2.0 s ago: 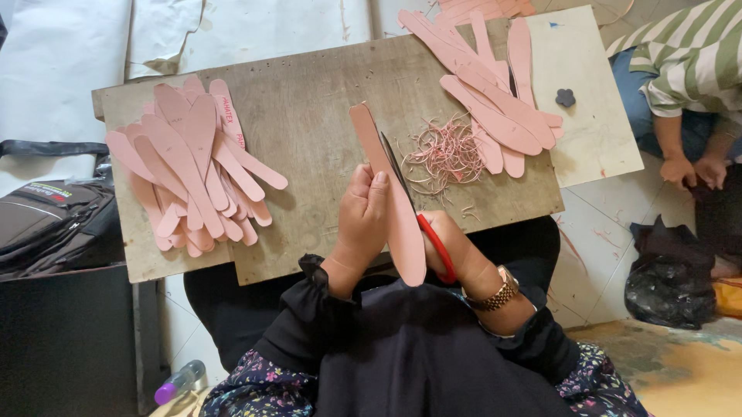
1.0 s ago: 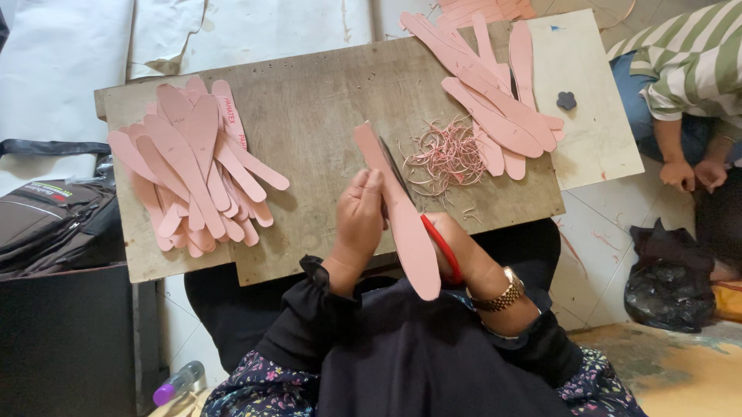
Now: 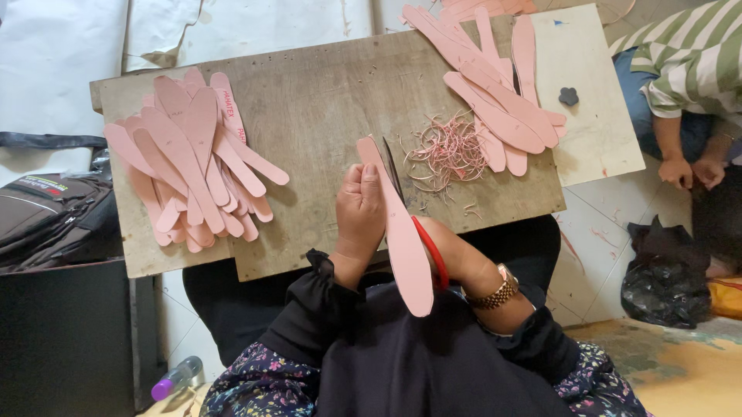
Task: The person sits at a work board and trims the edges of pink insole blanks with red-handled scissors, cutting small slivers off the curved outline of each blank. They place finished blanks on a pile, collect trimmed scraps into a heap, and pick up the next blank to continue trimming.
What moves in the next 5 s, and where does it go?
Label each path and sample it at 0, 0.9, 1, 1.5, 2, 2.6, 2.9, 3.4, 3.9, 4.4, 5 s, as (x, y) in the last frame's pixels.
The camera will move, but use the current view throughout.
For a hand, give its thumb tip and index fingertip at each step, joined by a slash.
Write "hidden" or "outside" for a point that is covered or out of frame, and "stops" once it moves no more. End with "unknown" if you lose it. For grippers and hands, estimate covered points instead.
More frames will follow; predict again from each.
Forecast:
red-handled scissors: (409, 213) (407, 214) (409, 211) (408, 208) (409, 203) (410, 201) (412, 198) (417, 195) stops
pink insole blank: (397, 225) (396, 220) (402, 226) (405, 226) (413, 232) (416, 231) (419, 235) (424, 239) (423, 238) (416, 247) (402, 247)
left hand: (370, 169)/(382, 178) (366, 167)/(378, 178) (371, 170)/(382, 182) (373, 171)/(385, 185) (381, 175)/(390, 192) (385, 176)/(394, 192) (390, 178)/(398, 195) (396, 181)/(403, 200) (396, 181)/(403, 198) (398, 185)/(401, 205) (394, 185)/(398, 204)
right hand: (397, 244)/(396, 242) (388, 238)/(389, 236) (390, 235)/(389, 236) (392, 229)/(393, 236) (393, 221)/(390, 227) (397, 218)/(396, 228) (401, 215)/(398, 224) (404, 210)/(403, 221) (407, 210)/(402, 220) (410, 208)/(407, 218) (415, 214)/(416, 224)

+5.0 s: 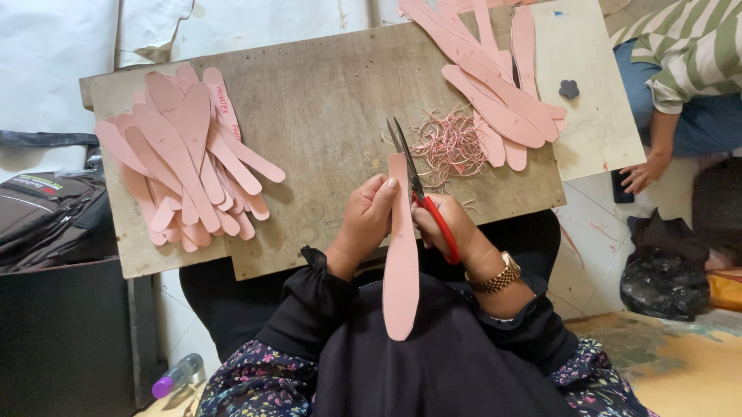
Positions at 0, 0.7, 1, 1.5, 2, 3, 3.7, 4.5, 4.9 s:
red-handled scissors: (420, 195) (439, 185) (439, 185) (453, 178) (463, 145) (405, 203) (407, 202) (406, 207) (425, 191)
pink insole blank: (401, 243) (390, 212) (379, 204) (356, 191) (351, 143) (293, 135) (294, 144) (297, 131) (338, 120)
left hand: (392, 182)/(397, 201) (392, 200)/(391, 192) (402, 205)/(387, 190) (380, 197)/(383, 170) (374, 179)/(323, 142) (366, 168)/(372, 169) (373, 170)/(378, 170) (368, 171)/(374, 173) (389, 184)/(396, 184)
right hand: (413, 210)/(415, 220) (427, 201)/(435, 213) (428, 201)/(436, 214) (437, 191)/(441, 206) (422, 168)/(418, 170) (382, 225)/(389, 221) (394, 211)/(389, 218) (399, 219)/(401, 233) (422, 202)/(415, 219)

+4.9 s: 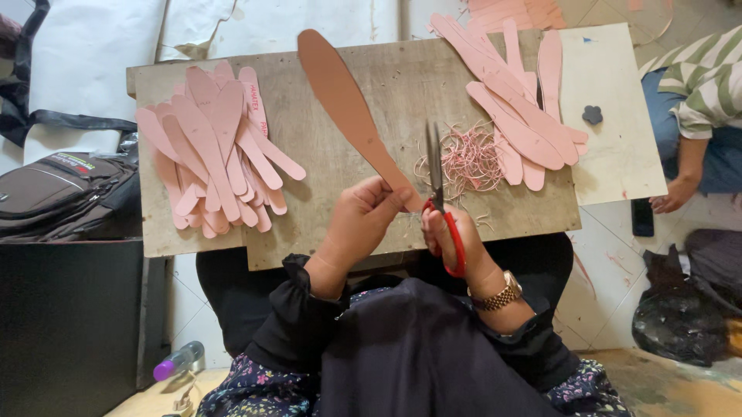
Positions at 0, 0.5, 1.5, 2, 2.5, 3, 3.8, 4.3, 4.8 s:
red-handled scissors: (438, 202) (483, 186) (447, 182) (453, 198) (419, 234) (419, 233) (416, 229) (414, 228) (420, 225)
pink insole blank: (361, 125) (393, 134) (406, 172) (390, 213) (397, 221) (397, 221) (399, 220) (397, 219) (408, 227)
left hand: (404, 191)/(410, 192) (417, 207)/(422, 201) (416, 235)/(416, 230) (372, 194)/(379, 189) (378, 196)/(385, 191) (381, 194)/(385, 187) (378, 192)/(385, 190) (376, 193)/(384, 191) (390, 200)/(397, 198)
right hand: (435, 211)/(426, 229) (478, 176)/(457, 199) (418, 214)/(423, 207) (430, 230)/(430, 232) (404, 257)/(403, 254) (407, 251)/(411, 259) (404, 250)/(397, 251) (403, 249)/(404, 259) (406, 239)/(403, 247)

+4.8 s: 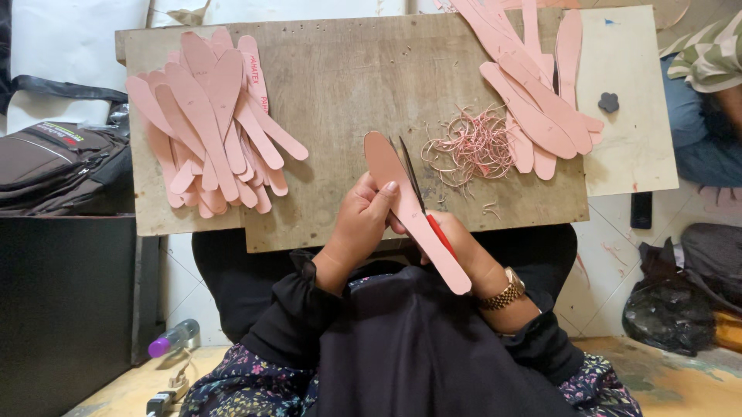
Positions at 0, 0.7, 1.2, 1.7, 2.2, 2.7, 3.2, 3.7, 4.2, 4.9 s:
red-handled scissors: (423, 211) (426, 213) (427, 211) (427, 210) (430, 208) (431, 205) (479, 171) (487, 173) (484, 178) (552, 124)
pink insole blank: (412, 213) (415, 224) (415, 225) (416, 231) (420, 234) (417, 235) (339, 134) (227, 106) (215, 110) (215, 110)
left hand: (394, 184)/(401, 183) (399, 190)/(406, 190) (401, 192)/(406, 198) (404, 197)/(410, 201) (406, 201)/(413, 204) (405, 199)/(412, 202) (329, 121)/(333, 116) (220, 74)/(180, 53) (386, 193)/(354, 146) (461, 179)/(431, 121)
right hand: (408, 224)/(404, 233) (406, 223)/(403, 237) (410, 223)/(405, 236) (411, 221)/(407, 235) (415, 218)/(411, 233) (419, 215)/(418, 234) (454, 177)/(452, 187) (463, 174)/(457, 186) (454, 177)/(444, 192) (519, 132)/(560, 133)

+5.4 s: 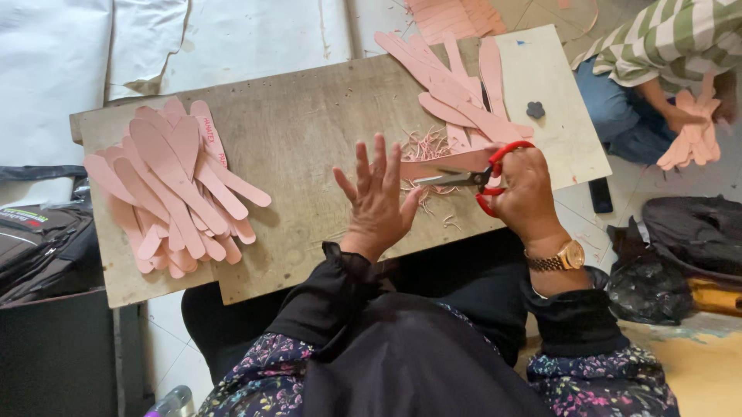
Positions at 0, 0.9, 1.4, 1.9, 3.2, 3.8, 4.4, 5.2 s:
red-handled scissors: (478, 178) (420, 220) (412, 237) (409, 238) (400, 235) (407, 235) stops
pink insole blank: (446, 164) (346, 162) (357, 174) (355, 184) (348, 186) (366, 198) (365, 195) (378, 212)
left hand: (422, 194)/(393, 144) (343, 170)/(347, 165) (368, 191)/(361, 178) (368, 201)/(359, 182) (360, 201)/(354, 185) (373, 210)/(369, 194) (372, 207)/(368, 195) (387, 224)/(383, 209)
right hand: (487, 178)/(491, 158) (404, 238)/(398, 221) (391, 259)/(390, 247) (393, 255)/(394, 257) (385, 252)/(393, 257) (392, 258)/(394, 255) (392, 249)/(402, 264) (398, 246)/(397, 256)

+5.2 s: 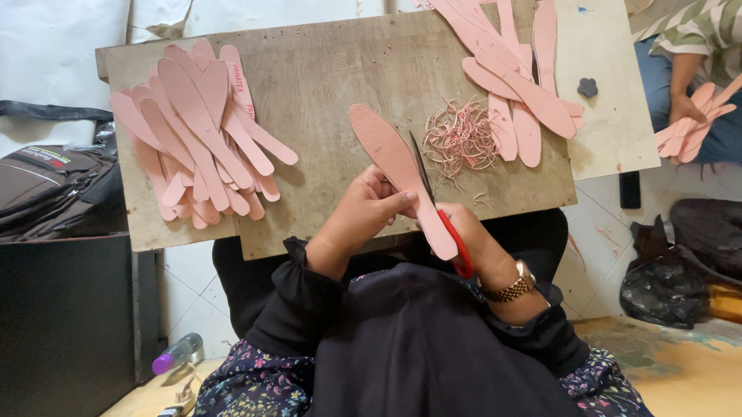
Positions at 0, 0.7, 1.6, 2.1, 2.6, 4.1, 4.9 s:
red-handled scissors: (435, 206) (428, 210) (432, 204) (432, 206) (433, 206) (430, 213) (410, 195)
pink insole blank: (407, 181) (403, 192) (417, 208) (417, 211) (418, 215) (412, 215) (393, 210)
left hand: (412, 194)/(410, 179) (389, 169)/(390, 164) (401, 183)/(402, 177) (404, 189)/(407, 181) (405, 191)/(407, 185) (403, 192)/(405, 183) (385, 185)/(389, 172)
right hand: (420, 218)/(417, 228) (416, 229)/(416, 234) (415, 222)/(415, 230) (419, 222)/(420, 229) (417, 219)/(412, 221) (414, 222)/(414, 233) (399, 208)/(404, 221)

